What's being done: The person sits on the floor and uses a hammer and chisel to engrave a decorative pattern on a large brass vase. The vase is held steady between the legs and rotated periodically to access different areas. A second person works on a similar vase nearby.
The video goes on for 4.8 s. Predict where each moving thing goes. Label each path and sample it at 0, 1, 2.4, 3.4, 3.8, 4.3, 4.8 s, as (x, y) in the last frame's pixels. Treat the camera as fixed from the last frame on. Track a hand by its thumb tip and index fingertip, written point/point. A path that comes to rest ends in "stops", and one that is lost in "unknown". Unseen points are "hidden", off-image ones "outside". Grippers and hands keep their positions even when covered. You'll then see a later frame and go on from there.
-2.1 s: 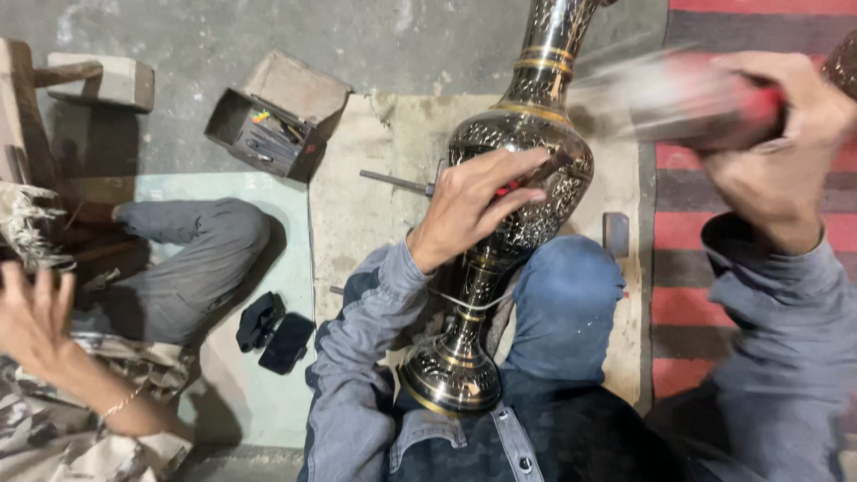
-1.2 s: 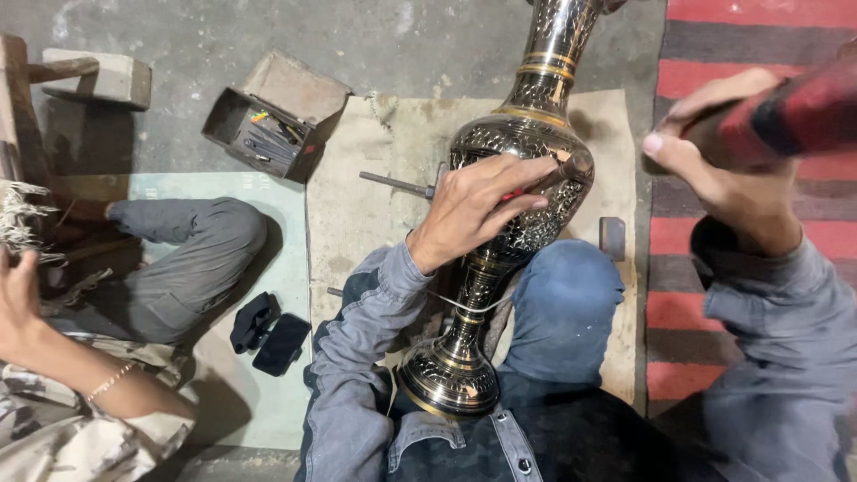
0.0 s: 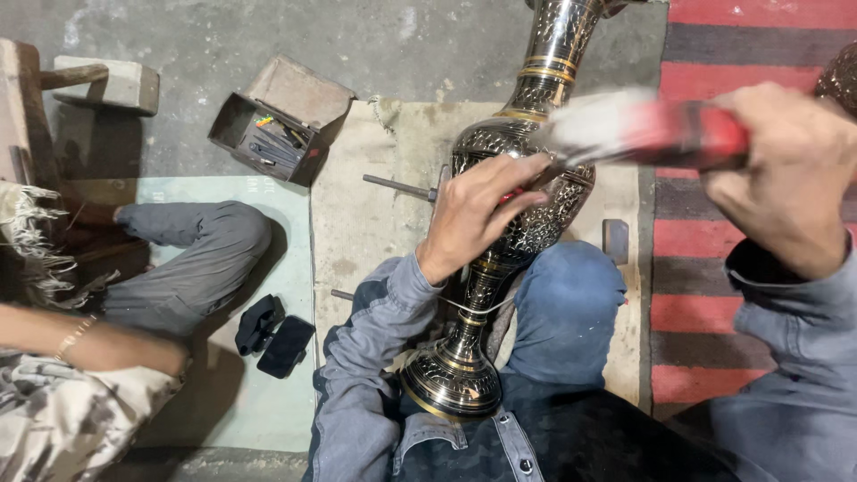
thin metal chisel with red grip: (544, 177) (556, 188) (561, 194) (553, 194) (562, 199) stops
red and white taped stick mallet: (663, 131) (715, 157) (777, 145) (717, 155) (767, 171) (665, 169) (779, 180)
left hand: (546, 199)/(547, 153) (546, 212)/(553, 172) (545, 216)/(557, 178) (547, 222)/(557, 179) (546, 222)/(556, 182) (544, 222)/(554, 185) (541, 224)/(551, 189)
right hand: (703, 138)/(712, 124) (666, 160)/(685, 139) (666, 164)/(696, 139) (702, 134)/(719, 136) (666, 172)/(698, 153) (682, 167)/(689, 151) (647, 173)/(683, 144)

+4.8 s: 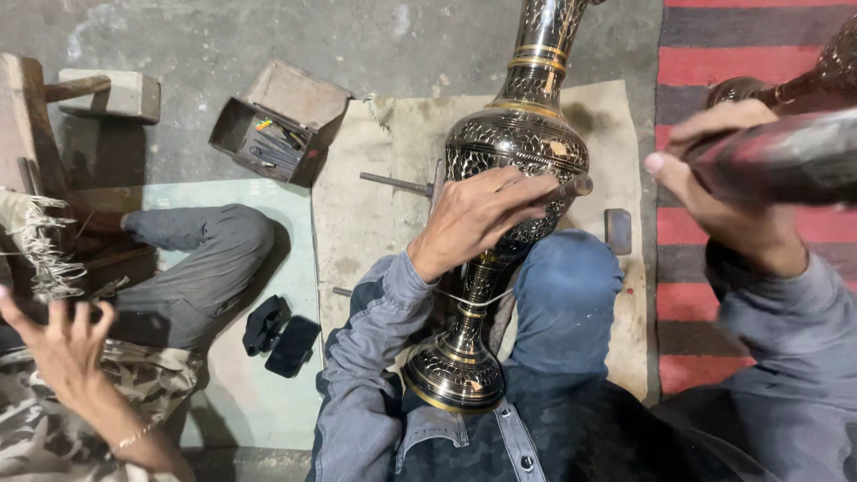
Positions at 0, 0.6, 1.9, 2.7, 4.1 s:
thin metal chisel with red grip: (557, 193) (547, 198) (539, 212) (536, 213) (437, 161)
red and white taped stick mallet: (777, 161) (660, 162) (655, 199) (652, 188) hidden
left hand: (539, 215)/(547, 179) (543, 214)/(550, 180) (541, 227)/(560, 196) (540, 228)/(554, 201) (455, 184)/(449, 151)
right hand: (643, 160)/(678, 128) (697, 157)/(698, 145) (662, 173)/(676, 164) (683, 166)/(688, 162) (561, 266)/(571, 262)

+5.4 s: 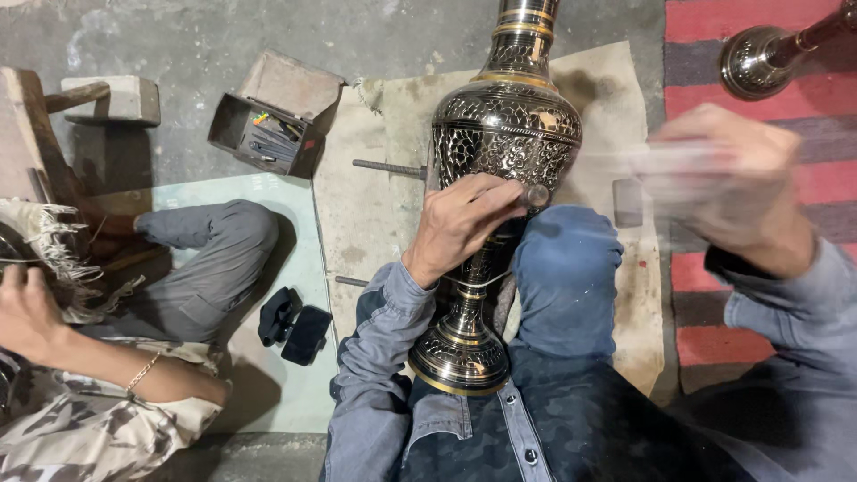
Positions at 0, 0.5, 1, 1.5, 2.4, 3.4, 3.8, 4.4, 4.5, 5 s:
thin metal chisel with red grip: (522, 199) (518, 204) (513, 208) (523, 203) (528, 205) (537, 204) (541, 203) (532, 198) (538, 198) (543, 207)
red and white taped stick mallet: (669, 161) (609, 170) (629, 180) (650, 180) (638, 197) (628, 189) (695, 187) (633, 137) (660, 151) (655, 196)
left hand: (518, 212)/(519, 185) (512, 214)/(515, 191) (506, 208)/(527, 184) (516, 215)/(526, 188) (517, 217)/(527, 191) (509, 214)/(518, 193) (524, 214)/(537, 185) (516, 216)/(529, 185) (518, 218)/(533, 186) (522, 215)/(543, 190)
right hand: (657, 165)/(660, 125) (640, 157)/(648, 138) (626, 169)/(665, 134) (660, 156)/(680, 137) (609, 166)/(637, 144) (650, 172)/(669, 149) (643, 179)/(676, 140) (692, 143)/(687, 127) (649, 145)/(665, 130) (643, 172)/(669, 145)

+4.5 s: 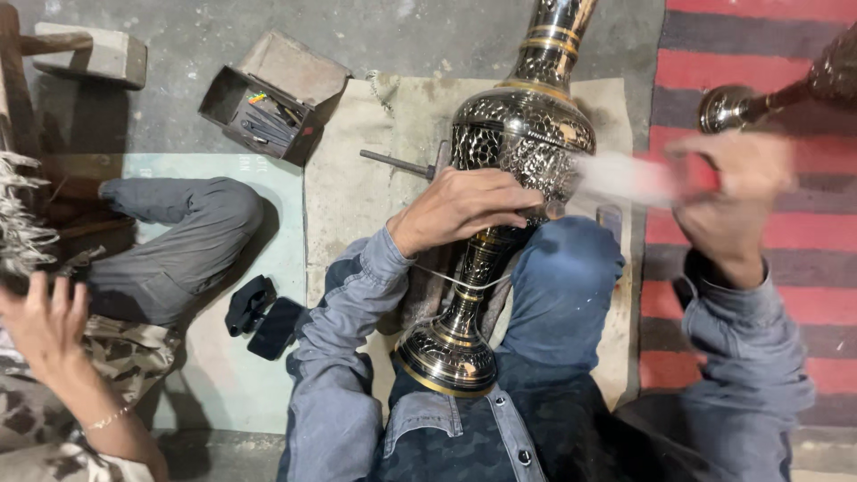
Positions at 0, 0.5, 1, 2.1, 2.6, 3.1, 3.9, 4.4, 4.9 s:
thin metal chisel with red grip: (538, 209) (542, 218) (538, 218) (449, 156) (526, 212) (516, 212) (526, 211) (532, 210) (528, 198)
red and white taped stick mallet: (656, 178) (648, 219) (675, 224) hidden (623, 163) (631, 200) (609, 196) (648, 205) (711, 223)
left hand: (516, 226)/(534, 197) (520, 225)/(544, 202) (516, 224)/(542, 204) (467, 182)/(464, 152) (518, 219)/(527, 194) (518, 221)/(532, 192) (515, 224)/(516, 204) (518, 223)/(535, 195) (523, 218)/(527, 187)
right hand: (646, 171)/(663, 159) (638, 195)/(665, 173) (670, 197)/(695, 184) (540, 243)/(553, 235) (627, 187)/(672, 169) (642, 206)/(662, 178) (638, 186)/(654, 174) (652, 185)/(673, 178) (675, 177)/(691, 176)

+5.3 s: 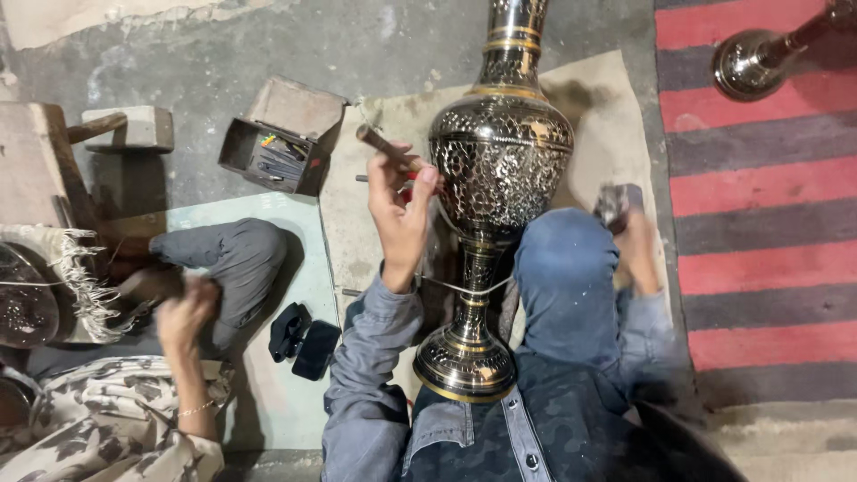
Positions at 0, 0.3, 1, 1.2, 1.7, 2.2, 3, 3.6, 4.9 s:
thin metal chisel with red grip: (391, 153) (468, 134) (585, 196) (593, 205) (595, 165) (590, 168) (595, 173) (419, 231) (528, 99)
red and white taped stick mallet: (613, 209) (604, 207) (737, 215) (780, 226) (808, 138) (744, 151) (743, 159) (606, 204) (789, 17)
left hand: (427, 170)/(407, 147) (491, 162)/(476, 119) (550, 205)/(592, 180) (552, 211)/(596, 188) (562, 192)/(592, 144) (561, 190)/(595, 148) (561, 193)/(595, 157) (469, 216)/(492, 226) (528, 131)/(528, 71)
right hand: (590, 212)/(611, 207) (612, 221)/(618, 211) (711, 166)/(754, 158) (705, 172)/(736, 167) (715, 124)/(765, 105) (745, 145)/(762, 134) (740, 146)/(765, 145) (557, 240)/(571, 238) (735, 51)/(751, 21)

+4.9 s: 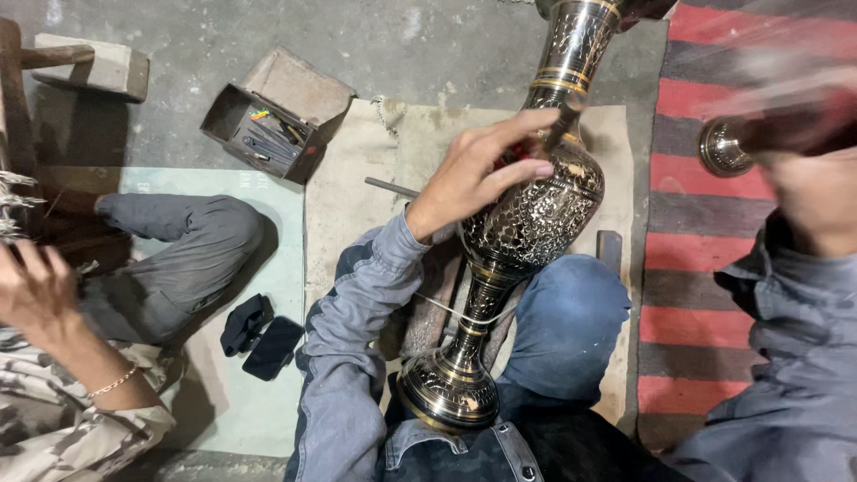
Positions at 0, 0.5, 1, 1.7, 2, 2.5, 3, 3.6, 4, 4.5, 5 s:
large engraved black and brass vase: (534, 204) (534, 204) (534, 204) (534, 204) (534, 204) (534, 204) (534, 204) (534, 204) (534, 204) (531, 207) (517, 196)
thin metal chisel with red grip: (553, 137) (562, 137) (559, 134) (568, 131) (570, 131) (574, 134) (554, 118) (568, 142) (569, 160) (404, 210) (436, 252)
red and white taped stick mallet: (797, 118) (733, 43) (661, 53) (748, 32) (785, 55) (702, 66) (818, 58) (691, 89) (741, 199) hidden hidden
left hand: (547, 168)/(559, 111) (560, 173)/(571, 116) (555, 168)/(557, 110) (559, 167)/(566, 112) (558, 167)/(564, 112) (565, 168)/(573, 115) (560, 155)/(552, 96) (562, 169)/(576, 122) (553, 177)/(584, 142) (414, 221)/(410, 204) (436, 266)/(431, 259)
right hand: (744, 136)/(763, 112) (746, 91)/(772, 63) (726, 93)/(713, 62) (677, 73)/(699, 55) (676, 86)/(697, 54) (718, 103)/(741, 69) (740, 92)/(752, 81) (711, 117)/(747, 95) (729, 190)/(736, 173) (553, 275)/(554, 277) (548, 214)/(552, 196)

